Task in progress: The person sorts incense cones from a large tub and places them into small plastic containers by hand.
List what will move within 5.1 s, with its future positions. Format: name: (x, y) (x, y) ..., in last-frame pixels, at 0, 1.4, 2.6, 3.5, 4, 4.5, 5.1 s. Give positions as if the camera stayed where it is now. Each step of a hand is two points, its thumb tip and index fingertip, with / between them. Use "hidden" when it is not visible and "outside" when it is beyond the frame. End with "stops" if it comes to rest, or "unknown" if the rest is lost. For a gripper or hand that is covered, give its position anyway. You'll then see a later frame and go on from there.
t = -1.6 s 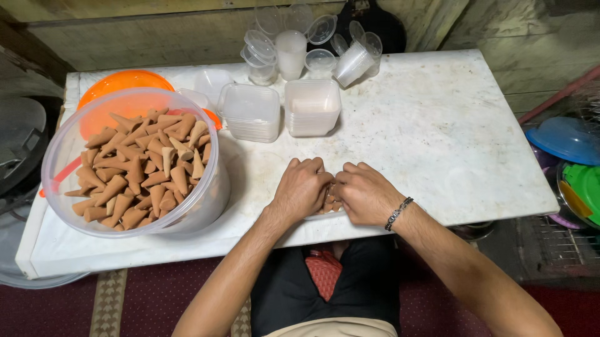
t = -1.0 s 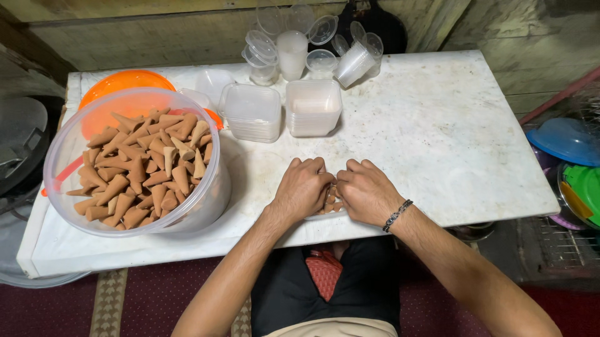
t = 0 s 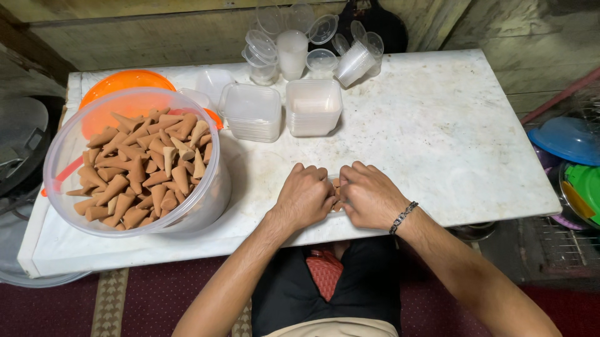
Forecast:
small tan incense cone: hidden hidden hidden (220, 155) (352, 185) (353, 196) (344, 198)
left hand: (334, 198)/(327, 198) (323, 198)/(320, 197) (126, 181)/(124, 176) (211, 165)/(203, 164) (346, 188)/(341, 186) (337, 207)/(334, 201) (338, 204)/(335, 204)
right hand: (347, 206)/(350, 204) (345, 201)/(346, 197) (127, 121)/(109, 117) (225, 158)/(219, 147) (361, 187)/(356, 182) (361, 199)/(359, 195) (351, 203)/(350, 203)

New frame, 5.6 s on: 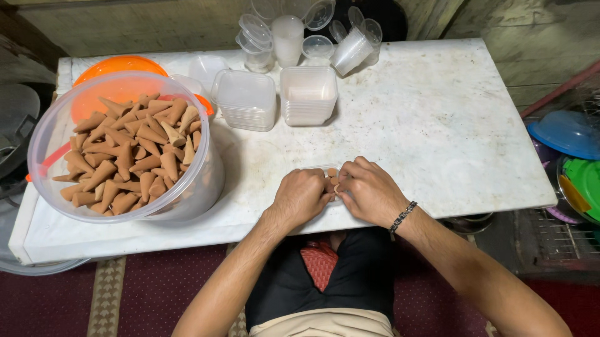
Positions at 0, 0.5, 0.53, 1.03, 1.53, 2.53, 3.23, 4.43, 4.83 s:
pale beige incense cone: (173, 135) (173, 135) (173, 135) (173, 135) (173, 135) hidden hidden (333, 159) (334, 173)
left hand: (328, 194)/(326, 195) (325, 196)/(324, 193) (324, 196)/(323, 192) (278, 282)/(276, 290) (139, 318)/outside (159, 137)/(153, 132) (177, 140)/(174, 132) (307, 168)/(305, 153) (304, 174)/(300, 155)
right hand: (343, 195)/(344, 194) (349, 191)/(347, 191) (349, 190)/(348, 190) (301, 178)/(297, 175) (228, 182)/(217, 183) (185, 108)/(179, 106) (194, 119)/(190, 118) (347, 168)/(339, 151) (340, 178)/(333, 167)

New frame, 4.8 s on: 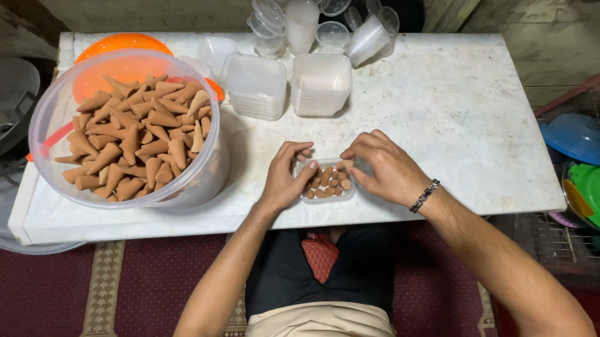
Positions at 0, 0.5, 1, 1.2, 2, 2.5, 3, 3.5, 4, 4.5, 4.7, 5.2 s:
pale beige incense cone: (346, 164) (334, 172) (333, 173) (333, 173) hidden hidden hidden hidden hidden hidden hidden hidden
light tan incense cone: (198, 102) (198, 102) (198, 102) (198, 102) (198, 102) (197, 102) (196, 102) (202, 111) (337, 152) (345, 175) (345, 174) (343, 180)
left hand: (315, 163)/(312, 144) (318, 167)/(315, 148) (317, 166)/(315, 148) (317, 166)/(315, 148) (311, 165)/(307, 146) (181, 118)/(172, 106) (193, 116)/(176, 116) (187, 132)/(177, 136) (318, 163)/(314, 162) (313, 168)/(308, 144) stops
right hand: (353, 169)/(346, 158) (340, 175)/(338, 167) (338, 177)/(336, 170) (338, 176)/(339, 173) (337, 170)/(335, 159) (250, 131)/(242, 123) (211, 101)/(195, 97) (253, 115)/(238, 100) (349, 154)/(342, 140) (357, 181)/(349, 170) (355, 181)/(350, 172) (351, 184)/(347, 175)

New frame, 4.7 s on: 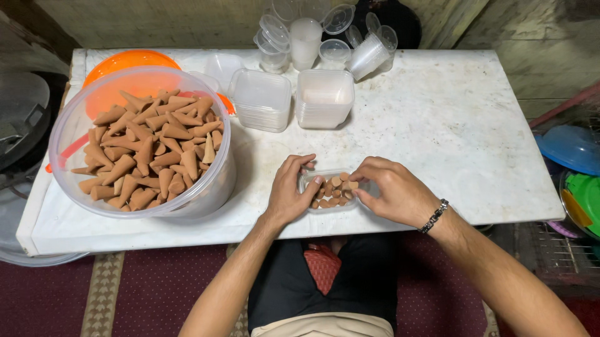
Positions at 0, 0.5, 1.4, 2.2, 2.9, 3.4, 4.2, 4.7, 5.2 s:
slim pale incense cone: (208, 149) (208, 149) (208, 149) (208, 149) (208, 149) (208, 149) hidden hidden (363, 164)
left hand: (319, 180)/(314, 157) (320, 183)/(316, 159) (320, 183)/(318, 160) (321, 183)/(318, 160) (290, 195)/(284, 166) (153, 158)/(151, 142) (210, 136)/(199, 132) (221, 136)/(219, 137) (327, 165)/(327, 150)
right hand: (360, 192)/(354, 183) (356, 195)/(351, 186) (351, 198)/(349, 198) (351, 197)/(349, 197) (307, 164)/(297, 164) (200, 91)/(171, 85) (210, 90)/(181, 74) (270, 138)/(261, 120) (368, 173)/(365, 155)

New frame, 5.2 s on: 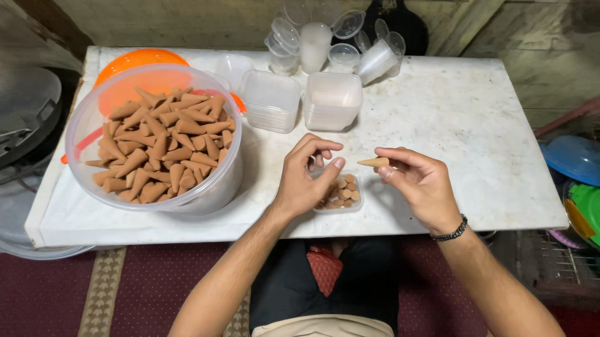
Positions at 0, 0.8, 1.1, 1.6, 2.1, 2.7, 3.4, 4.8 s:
slim pale incense cone: (374, 162) (356, 201) (351, 202) stops
left hand: (340, 162)/(340, 147) (341, 202)/(327, 153) (338, 201)/(326, 153) (337, 201)/(326, 153) (329, 194)/(322, 153) (315, 177)/(317, 144) (173, 142)/(171, 110) (129, 174)/(109, 162)
right hand: (379, 171)/(376, 153) (358, 209)/(356, 198) (355, 210)/(355, 201) (352, 214)/(353, 207) (357, 212)/(357, 201) (365, 187)/(363, 189) (268, 130)/(258, 132) (184, 110)/(174, 94)

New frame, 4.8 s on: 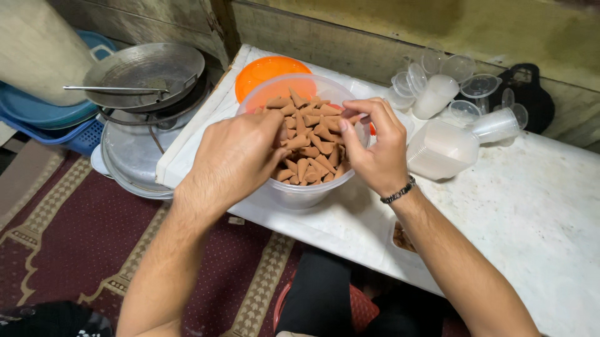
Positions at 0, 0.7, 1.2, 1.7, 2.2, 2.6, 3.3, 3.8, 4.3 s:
brown incense cone: (296, 142) (442, 218) (433, 220) (416, 226) (413, 227) (415, 227) (423, 225) hidden hidden
left hand: (279, 153)/(272, 139) (426, 218)/(422, 218) (405, 208)/(416, 203) (405, 210)/(416, 211) (405, 210)/(417, 211) (406, 210)/(418, 211) (406, 207)/(415, 201) (381, 192)/(393, 180) (292, 151)/(296, 139)
right hand: (343, 118)/(343, 104) (453, 229)/(455, 214) (441, 226)/(440, 218) (424, 232)/(424, 229) (419, 233)/(418, 231) (423, 234)/(423, 229) (439, 231)/(439, 220) (393, 151)/(389, 142) (334, 110)/(325, 102)

